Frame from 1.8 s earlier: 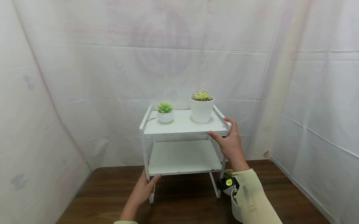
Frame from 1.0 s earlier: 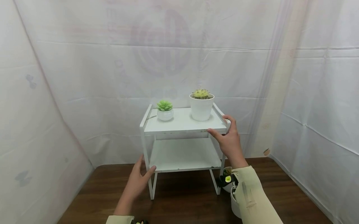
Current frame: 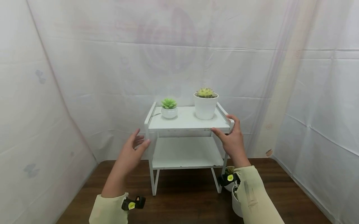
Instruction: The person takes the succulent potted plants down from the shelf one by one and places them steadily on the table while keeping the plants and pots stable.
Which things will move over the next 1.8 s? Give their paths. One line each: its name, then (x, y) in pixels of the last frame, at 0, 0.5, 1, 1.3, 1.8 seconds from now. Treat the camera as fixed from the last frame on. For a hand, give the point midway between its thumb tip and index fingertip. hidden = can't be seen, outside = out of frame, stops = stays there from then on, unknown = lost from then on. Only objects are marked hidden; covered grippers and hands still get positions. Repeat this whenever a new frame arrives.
left hand: (139, 133) (140, 126) (143, 117) (148, 114) (156, 111)

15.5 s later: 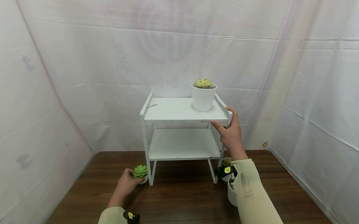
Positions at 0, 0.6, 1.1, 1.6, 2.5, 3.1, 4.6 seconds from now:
left hand: (135, 176) (133, 177) (134, 177) (133, 175) (133, 169) (133, 160) (134, 142)

